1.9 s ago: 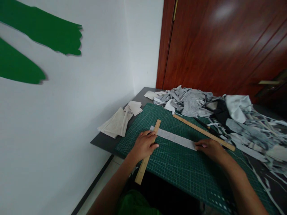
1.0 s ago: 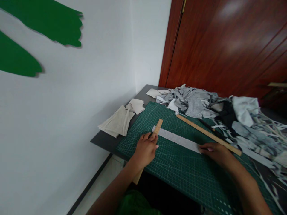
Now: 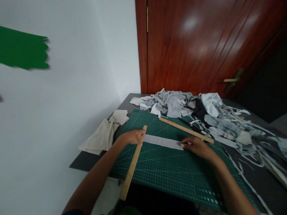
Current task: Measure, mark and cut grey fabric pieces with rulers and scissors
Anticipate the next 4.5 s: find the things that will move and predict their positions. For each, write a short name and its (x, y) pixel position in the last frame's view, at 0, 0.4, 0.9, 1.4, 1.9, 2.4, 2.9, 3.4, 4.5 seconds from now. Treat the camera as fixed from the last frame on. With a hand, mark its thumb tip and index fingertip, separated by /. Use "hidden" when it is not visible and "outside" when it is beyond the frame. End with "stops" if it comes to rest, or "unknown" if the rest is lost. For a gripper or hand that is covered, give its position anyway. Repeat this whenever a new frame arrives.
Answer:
pink tailor's chalk: (189, 143) (174, 147) (146, 182) (150, 133) hidden hidden hidden hidden hidden
left hand: (140, 146)/(143, 139) (140, 144)/(144, 143) (139, 143)/(145, 142) (140, 143)/(142, 145) (141, 146)/(141, 148) (140, 151)/(143, 142) (141, 153)/(142, 141) (141, 152)/(142, 140) (143, 151)/(143, 141)
right hand: (182, 144)/(180, 145) (168, 147)/(168, 148) (141, 182)/(139, 187) (147, 130)/(143, 132) (152, 136)/(149, 137) (146, 140)/(145, 140) (147, 140)/(144, 139) (147, 141)/(144, 138) (147, 141)/(144, 136)

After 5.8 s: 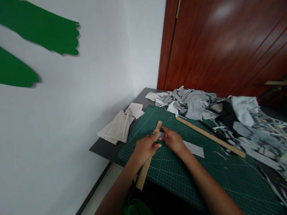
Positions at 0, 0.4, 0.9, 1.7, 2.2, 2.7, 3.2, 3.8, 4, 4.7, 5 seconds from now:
pink tailor's chalk: hidden hidden hidden (153, 124) (153, 131) stops
left hand: (159, 144)/(158, 134) (158, 135)/(161, 133) (162, 134)/(162, 134) (153, 121)/(153, 124) (153, 129)/(153, 131) stops
right hand: (162, 138)/(160, 127) (162, 136)/(162, 122) (164, 136)/(163, 120) (162, 138)/(158, 129) (162, 139)/(156, 134) (157, 138)/(156, 135) (155, 140)/(155, 135) stops

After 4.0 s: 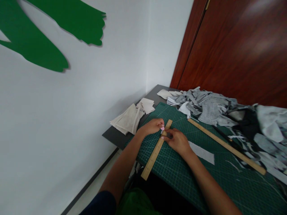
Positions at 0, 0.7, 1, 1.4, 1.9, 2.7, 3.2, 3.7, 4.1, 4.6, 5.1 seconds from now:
left hand: (162, 126)/(163, 128) (163, 125)/(163, 128) (163, 126)/(163, 128) (163, 126)/(163, 128) (163, 125)/(162, 128) (161, 126)/(162, 128) (162, 124)/(163, 127) (161, 122)/(161, 121) (162, 124)/(162, 126) (163, 126)/(165, 128) (163, 125)/(165, 127)

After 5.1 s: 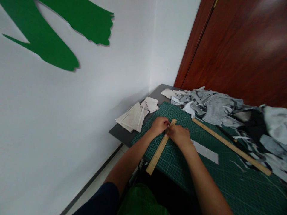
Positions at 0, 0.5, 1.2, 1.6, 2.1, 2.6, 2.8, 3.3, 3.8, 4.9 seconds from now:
wooden ruler: (163, 145) (163, 145) (163, 145) (162, 145) (163, 145) (163, 145) (163, 145) (163, 145) (165, 145) (216, 136)
pink tailor's chalk: hidden hidden hidden (163, 131) (163, 125) (163, 126) (163, 126) (163, 127) (163, 117) (177, 117)
left hand: (167, 124)/(169, 126) (167, 125)/(171, 126) (166, 127)/(169, 128) (164, 131)/(165, 135) (164, 125)/(167, 126) (167, 125)/(168, 128) (167, 125)/(170, 127) (163, 126)/(165, 127) (162, 117)/(163, 118) (178, 117)/(177, 118)
right hand: (168, 131)/(168, 131) (168, 131)/(168, 130) (169, 131)/(168, 131) (168, 131)/(169, 132) (168, 132)/(169, 132) (169, 132)/(169, 132) (168, 132)/(168, 132) (167, 133)/(169, 133) (166, 145)/(159, 137) (205, 132)/(198, 126)

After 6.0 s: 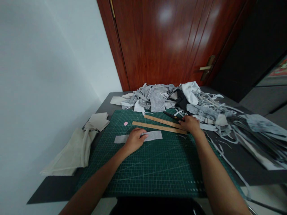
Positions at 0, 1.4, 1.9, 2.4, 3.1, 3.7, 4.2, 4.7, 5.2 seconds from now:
light grey fabric strip: (139, 137) (133, 129) (124, 121) (124, 125) (129, 129) (129, 133) (129, 124) (113, 122) (110, 123)
black scissors: (177, 118) (179, 109) (157, 121) (151, 122) (158, 114) (158, 115) (154, 115) (144, 122) (138, 130)
left hand: (146, 135)/(147, 136) (143, 123)/(144, 126) (134, 115)/(132, 120) (138, 119)/(137, 123) (144, 126)/(141, 130) (153, 138)/(153, 150) (144, 123)/(148, 128) (128, 115)/(133, 124) (123, 118)/(134, 121)
right hand: (180, 121)/(183, 120) (179, 107)/(175, 109) (160, 126)/(156, 116) (164, 116)/(149, 121) (148, 128)/(156, 114) (149, 125)/(155, 116) (146, 128)/(151, 115) (148, 135)/(144, 123) (139, 143)/(135, 133)

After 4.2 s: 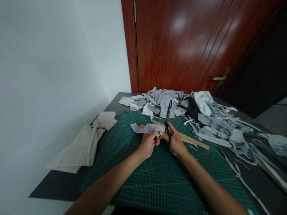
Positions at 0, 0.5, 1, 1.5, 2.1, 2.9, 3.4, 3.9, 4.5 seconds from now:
light grey fabric strip: (148, 128) (135, 123) (133, 124) stops
black scissors: (167, 121) (157, 127) (151, 134) (148, 136) stops
left hand: (157, 128)/(158, 133) (141, 118)/(143, 127) (136, 119)/(145, 124) unknown
right hand: (158, 133)/(161, 120) (161, 142)/(155, 128) (150, 149)/(144, 136) (146, 153)/(140, 140) (144, 153)/(140, 143) stops

